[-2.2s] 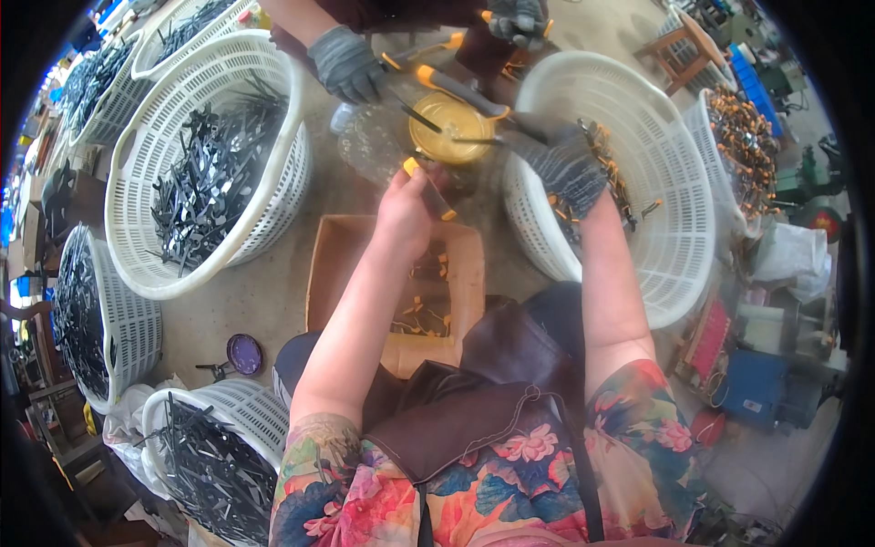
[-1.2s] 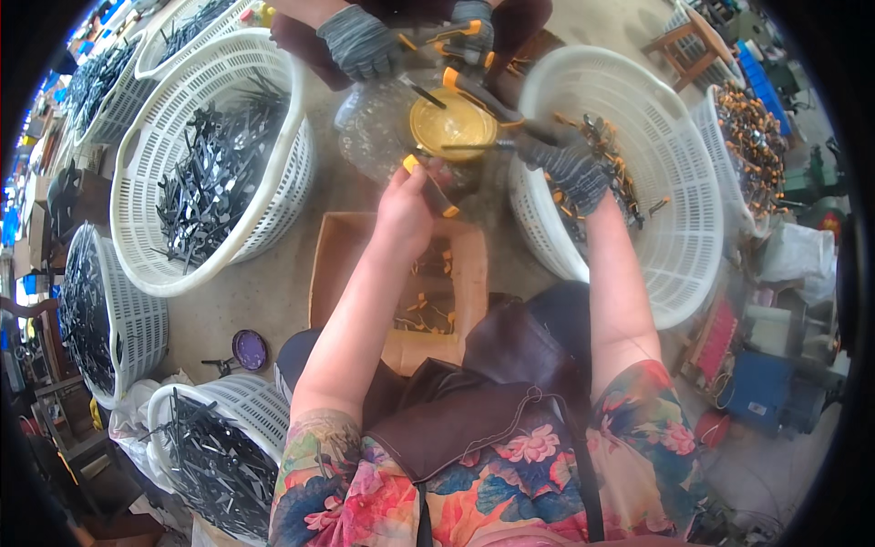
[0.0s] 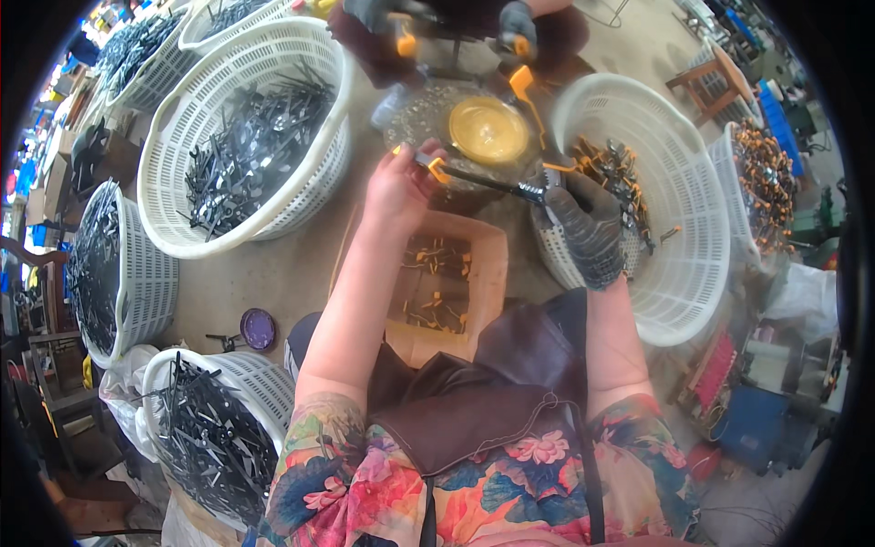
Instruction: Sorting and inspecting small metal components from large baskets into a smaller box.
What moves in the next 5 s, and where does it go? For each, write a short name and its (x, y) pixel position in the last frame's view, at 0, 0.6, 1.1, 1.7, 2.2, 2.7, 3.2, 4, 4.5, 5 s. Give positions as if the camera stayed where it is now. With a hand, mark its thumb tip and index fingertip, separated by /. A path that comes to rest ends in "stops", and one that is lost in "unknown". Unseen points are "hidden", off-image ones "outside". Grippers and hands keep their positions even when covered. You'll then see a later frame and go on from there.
metal shears with an orange and gray handle: (543, 191) (531, 192) (523, 212) hidden hidden hidden hidden hidden hidden hidden
orange and gray handle grip: (421, 161) (437, 171) (453, 226) hidden hidden hidden hidden hidden hidden hidden
black metal shears with bare handles: hidden hidden hidden hidden hidden (295, 196) (611, 191) (684, 198) stops
left hand: (404, 144)/(422, 141) (427, 152)/(427, 150) (413, 163)/(427, 199) (298, 202)/(299, 199) (234, 210)/(232, 208) (269, 199)/(279, 196) (422, 249)/(423, 251) (458, 267)/(461, 248) (422, 272)/(419, 254) (398, 261)/(397, 240)
right hand: (552, 193)/(544, 188) (521, 201)/(519, 177) (539, 186)/(524, 190) (657, 198)/(647, 192) (643, 221)/(646, 219) (428, 240)/(416, 214) (622, 191)/(595, 177) (703, 225)/(672, 191) (703, 226)/(675, 193) (700, 231)/(673, 199)

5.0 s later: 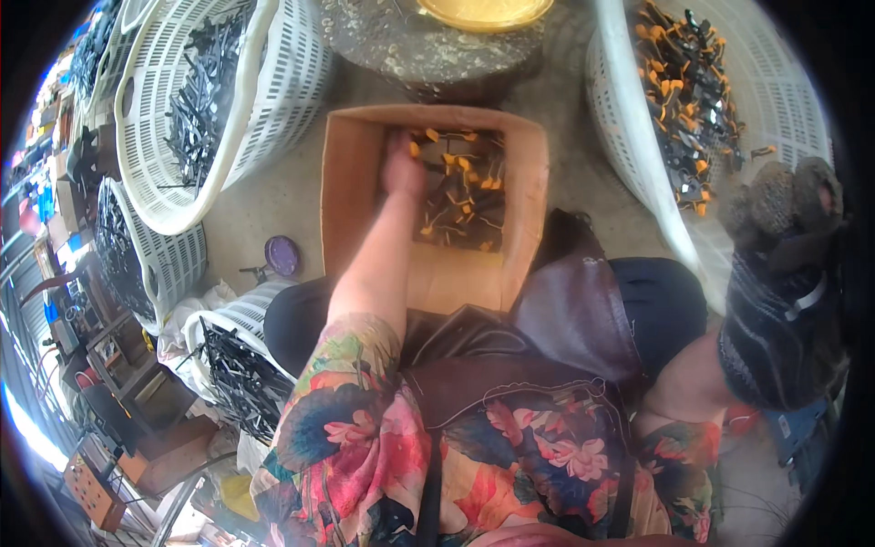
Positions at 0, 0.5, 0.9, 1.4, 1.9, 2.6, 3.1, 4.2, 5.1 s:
black metal shears with bare handles: hidden hidden (709, 69) (704, 56) (773, 127) (790, 146) (714, 65) (463, 71) (620, 22)
pair of orange and gray handle grips: hidden (440, 145) (397, 142) (417, 153) (454, 143) (451, 147) (448, 152) (375, 207) (380, 73)
left hand: (419, 158)/(414, 134) (432, 153)/(433, 147) (359, 136)/(385, 150) (416, 174)/(417, 156) (459, 147)/(451, 131) (474, 164)/(471, 146) (452, 165)/(459, 150) (393, 175)/(395, 144) (372, 54)/(389, 45)

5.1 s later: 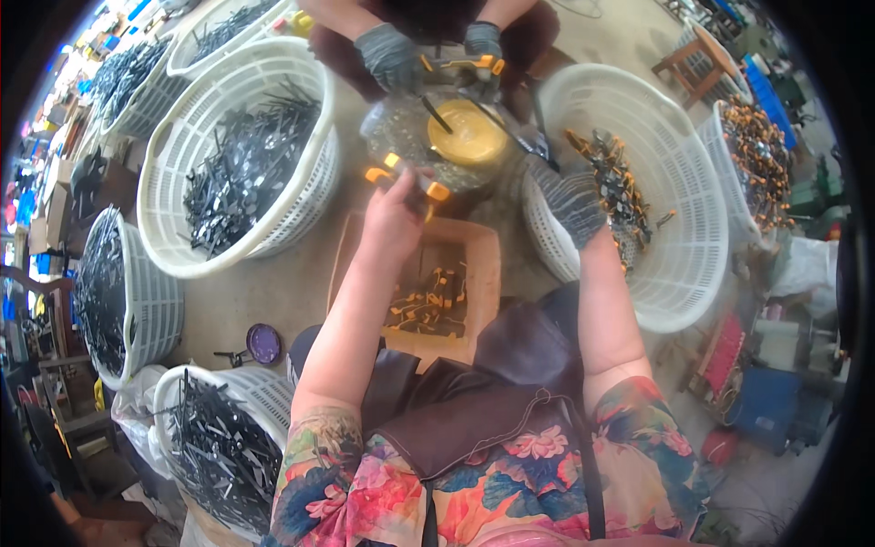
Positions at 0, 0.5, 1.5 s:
black metal shears with bare handles: (541, 155) (528, 153) (506, 152)
pair of orange and gray handle grips: (407, 185) (426, 175) (429, 173)
left hand: (406, 171)/(416, 168) (432, 165)/(437, 158) (434, 167)/(435, 156)
right hand: (532, 161)/(531, 137) (522, 155)/(514, 131) (497, 146)/(496, 131)

